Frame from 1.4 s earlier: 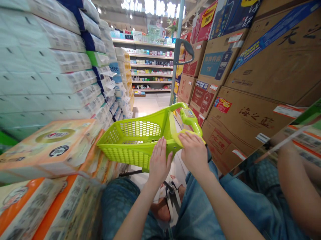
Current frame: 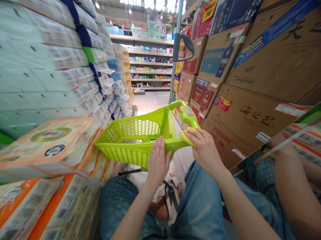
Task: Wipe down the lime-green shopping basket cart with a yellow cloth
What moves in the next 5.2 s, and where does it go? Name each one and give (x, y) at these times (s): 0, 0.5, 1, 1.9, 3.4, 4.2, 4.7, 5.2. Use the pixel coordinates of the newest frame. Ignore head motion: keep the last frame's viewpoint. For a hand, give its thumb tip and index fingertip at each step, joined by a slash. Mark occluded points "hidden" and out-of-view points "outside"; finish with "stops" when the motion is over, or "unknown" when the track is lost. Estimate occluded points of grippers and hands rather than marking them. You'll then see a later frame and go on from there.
yellow cloth: (189, 136) (183, 138) (170, 139) (190, 143) (196, 143) (191, 143) (200, 143) (184, 144)
left hand: (169, 152)/(165, 138) (169, 152)/(165, 138) (169, 153)/(165, 139) (171, 157)/(164, 140) (171, 159)/(164, 142) stops
right hand: (193, 143)/(183, 133) (190, 145)/(179, 136) (172, 149)/(165, 139) (190, 153)/(181, 150) (195, 153)/(185, 150) (191, 153)/(180, 149) (200, 153)/(189, 149) (184, 155)/(172, 152)

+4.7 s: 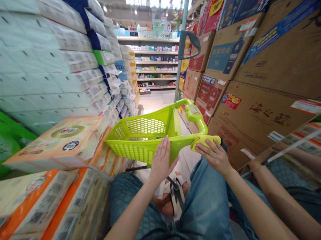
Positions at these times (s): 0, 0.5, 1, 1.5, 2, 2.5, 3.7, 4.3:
lime-green shopping basket cart: (154, 134) (154, 134) (154, 134) (154, 134) (155, 133) (154, 134) (156, 133) (160, 128)
yellow cloth: (205, 142) (189, 143) (187, 143) (201, 140) (203, 140) (184, 139) (201, 128) (192, 128)
left hand: (177, 158)/(170, 140) (177, 158)/(169, 140) (177, 158)/(170, 140) (178, 158)/(170, 140) (177, 158)/(170, 140) (177, 158)/(170, 140) (176, 154)/(170, 138) (167, 131)/(168, 139)
right hand: (205, 152)/(194, 148) (189, 153)/(177, 150) (185, 152)/(173, 147) (201, 151)/(189, 147) (201, 151)/(189, 147) (183, 151)/(171, 147) (208, 133)/(197, 128) (190, 123)/(190, 130)

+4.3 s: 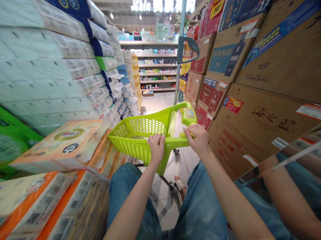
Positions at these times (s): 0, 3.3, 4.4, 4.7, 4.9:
lime-green shopping basket cart: (154, 133) (163, 128) (161, 132) stops
yellow cloth: (187, 134) (150, 133) (169, 136) (168, 141) (146, 147)
left hand: (163, 135)/(163, 144) (77, 161)/(63, 142) (141, 151)/(143, 143) (140, 157)/(139, 143) (140, 159)/(135, 144)
right hand: (184, 129)/(185, 136) (149, 141)/(146, 132) (178, 146)/(165, 136) (171, 154)/(161, 140) (149, 159)/(137, 149)

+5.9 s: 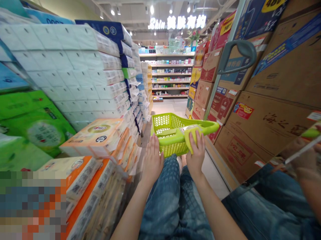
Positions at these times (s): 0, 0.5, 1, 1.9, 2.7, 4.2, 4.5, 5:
yellow cloth: (193, 136) (184, 139) (166, 142) (182, 135) (190, 137) (186, 138) (168, 142) (169, 139)
right hand: (193, 150)/(189, 134) (184, 150)/(176, 139) (167, 154)/(159, 143) (187, 147)/(178, 133) (187, 150)/(185, 134) (183, 152)/(183, 135) (171, 154)/(162, 141) (170, 152)/(163, 136)

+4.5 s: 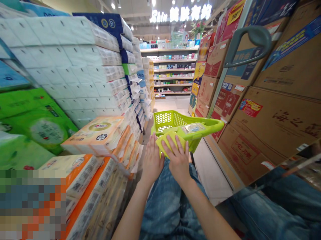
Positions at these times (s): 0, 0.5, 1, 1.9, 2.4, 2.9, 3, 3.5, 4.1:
yellow cloth: (169, 141) (170, 138) (182, 134) (170, 141) (165, 144) (182, 141) (170, 144) (181, 142) (178, 136)
right hand: (172, 154)/(163, 141) (171, 151)/(163, 135) (182, 148)/(172, 132) (171, 153)/(164, 141) (165, 156)/(159, 143) (177, 155)/(176, 138) (168, 157)/(164, 142) (176, 156)/(174, 141) (177, 151)/(170, 133)

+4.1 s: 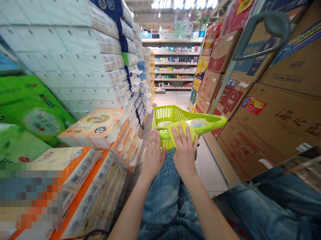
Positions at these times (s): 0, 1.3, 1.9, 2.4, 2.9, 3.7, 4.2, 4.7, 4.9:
lime-green shopping basket cart: (180, 124) (181, 125) (179, 123) (173, 124) stops
yellow cloth: (181, 131) (212, 127) (205, 125) (204, 130) (187, 134) (208, 130) (186, 134) (193, 133) (185, 135)
left hand: (165, 147)/(158, 132) (164, 147)/(159, 131) (181, 146)/(182, 129) (166, 146)/(168, 131) (168, 147)/(170, 132) (172, 147)/(173, 132) stops
right hand: (179, 147)/(172, 128) (210, 139)/(210, 121) (207, 139)/(203, 121) (202, 146)/(200, 127) (187, 147)/(182, 133) (201, 143)/(207, 127) (186, 148)/(180, 135) (185, 146)/(190, 132) (182, 147)/(179, 134)

